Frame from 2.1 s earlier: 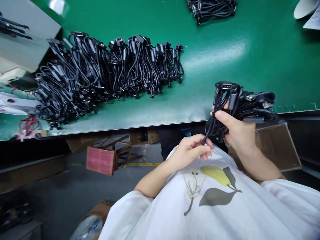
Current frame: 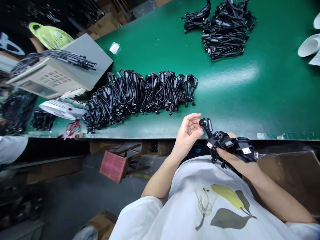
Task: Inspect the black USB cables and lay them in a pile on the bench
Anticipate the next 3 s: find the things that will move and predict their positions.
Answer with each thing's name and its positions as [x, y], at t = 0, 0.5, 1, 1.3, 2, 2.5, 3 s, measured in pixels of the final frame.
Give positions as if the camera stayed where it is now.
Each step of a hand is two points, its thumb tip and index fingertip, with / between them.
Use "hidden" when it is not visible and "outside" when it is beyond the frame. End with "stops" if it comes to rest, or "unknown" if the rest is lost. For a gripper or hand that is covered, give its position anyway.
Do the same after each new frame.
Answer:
bundle of black USB cables: [235, 147] [236, 149] [252, 138] [255, 140] [249, 133] [226, 135] [228, 143]
folded black USB cable: [210, 135] [209, 141] [226, 133] [227, 133] [220, 129] [209, 134] [195, 131]
left hand: [202, 129]/[199, 117] [199, 125]/[201, 123] [220, 159]/[216, 150] [223, 160]/[218, 159] [220, 156]/[217, 157] [208, 140]/[212, 141] [207, 141]/[208, 136]
right hand: [216, 147]/[219, 144] [216, 152]/[216, 146] [226, 140]/[228, 134] [227, 139]/[231, 137] [229, 134]/[228, 128] [212, 136]/[212, 134] [213, 146]/[211, 135]

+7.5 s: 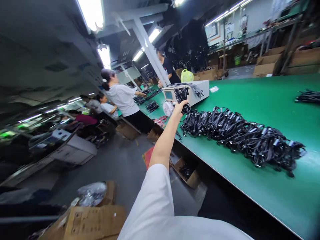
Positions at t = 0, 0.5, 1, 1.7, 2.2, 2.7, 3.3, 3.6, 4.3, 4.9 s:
bunch of black USB cables: [182, 99] [229, 124] [317, 171] outside [308, 159] stops
folded black USB cable: [178, 135] [178, 135] [178, 135] [178, 135] [175, 136] [195, 148] outside outside stops

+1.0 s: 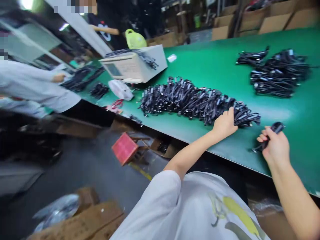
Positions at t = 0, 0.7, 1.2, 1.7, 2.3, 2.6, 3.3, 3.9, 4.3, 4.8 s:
bunch of black USB cables: [243, 115] [253, 107] [240, 109] stops
bundle of black USB cables: [270, 135] hidden hidden [246, 151] [244, 171] [237, 167] [232, 164] [233, 164] [239, 170] [261, 163]
folded black USB cable: [135, 120] [135, 120] [134, 118] [157, 124] [226, 162] [225, 165] [224, 166] [224, 165] [223, 167] [246, 154]
left hand: [241, 125]/[237, 109] [253, 116]/[249, 107] [141, 114]/[135, 112] [158, 128]/[155, 123] [222, 155]/[220, 150] [224, 155]/[220, 154] [220, 152]/[218, 155] [221, 154]/[219, 153] [222, 154]/[221, 153] [232, 179]/[229, 171]
right hand: [265, 126]/[267, 128] [249, 109]/[255, 108] unknown

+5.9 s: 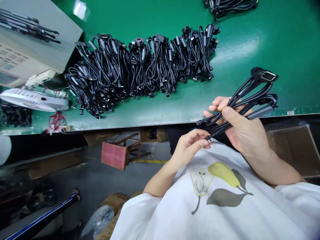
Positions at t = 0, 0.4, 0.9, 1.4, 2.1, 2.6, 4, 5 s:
bundle of black USB cables: [247, 111] [245, 110] [216, 124] [202, 124] [225, 111] [263, 113] [226, 130] [242, 109]
folded black USB cable: [238, 98] [235, 95] [205, 118] [196, 116] hidden hidden hidden hidden
folded black USB cable: hidden hidden hidden hidden hidden [202, 45] [208, 126] [224, 114]
left hand: [209, 141]/[208, 138] [206, 137]/[210, 138] [189, 122]/[191, 118] [204, 130]/[197, 131] [212, 111]/[212, 114] [208, 53]/[204, 44] [201, 114]/[202, 113] [221, 148]/[215, 142]
right hand: [221, 107]/[220, 109] [220, 105]/[219, 108] [199, 130]/[201, 129] [194, 135]/[196, 138] [211, 117]/[217, 117] [245, 113]/[243, 113] [212, 136]/[218, 136] [222, 112]/[227, 118]

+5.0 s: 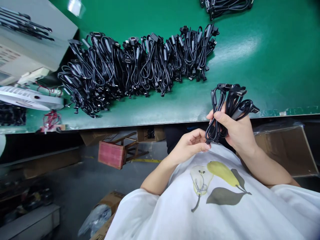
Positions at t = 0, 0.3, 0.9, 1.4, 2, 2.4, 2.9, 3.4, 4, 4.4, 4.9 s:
bundle of black USB cables: [233, 109] [232, 107] [254, 115] [234, 116] [220, 127] [215, 132] [216, 135] [212, 140] [222, 137] [215, 121] [247, 106]
folded black USB cable: hidden hidden [206, 46] [207, 103] [198, 122] [198, 129] [197, 127] [199, 129] [186, 134] [199, 128] [229, 110]
left hand: [213, 148]/[208, 142] [213, 144]/[208, 141] [211, 50]/[208, 39] [216, 103]/[209, 99] [179, 116]/[182, 104] [184, 118]/[185, 111] [182, 111]/[186, 112] [181, 111]/[176, 106] [163, 108]/[182, 107] [187, 115]/[186, 104] [212, 143]/[213, 142]
right hand: [213, 112]/[219, 118] [215, 111]/[216, 111] [241, 119]/[238, 109] [218, 123]/[216, 120] [213, 132]/[209, 131] [204, 136]/[206, 137] [206, 138]/[205, 139] [206, 142]/[207, 143] [211, 142]/[210, 139] [200, 129]/[202, 124] [229, 108]/[232, 106]

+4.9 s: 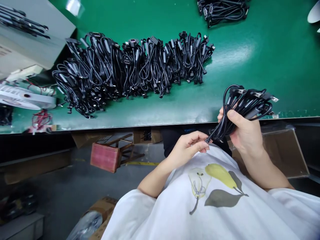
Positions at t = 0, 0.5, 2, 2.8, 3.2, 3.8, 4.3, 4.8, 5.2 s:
bundle of black USB cables: [242, 109] [252, 102] [253, 110] [217, 127] [223, 127] [221, 131] [226, 131] [217, 129] [220, 126]
folded black USB cable: [225, 112] [234, 106] hidden hidden hidden hidden hidden hidden hidden
folded black USB cable: hidden hidden [217, 81] [201, 124] [200, 125] [201, 127] [204, 126] [204, 135] [207, 132]
folded black USB cable: hidden hidden [216, 63] [211, 69] stops
folded black USB cable: hidden hidden [218, 97] [208, 94] stops
left hand: [209, 144]/[210, 143] [204, 124]/[205, 122] [219, 88]/[220, 85] [197, 119]/[191, 110] [192, 117]/[188, 109] [195, 120]/[192, 113] [196, 130]/[189, 109] [202, 126]/[196, 115] [204, 125]/[196, 111]
right hand: [226, 110]/[228, 108] [236, 105]/[237, 100] [241, 107]/[241, 102] [205, 132]/[206, 127] [206, 131]/[208, 126] [208, 137]/[208, 130] [211, 138]/[213, 128] [205, 141]/[206, 132] [208, 132]/[207, 122]

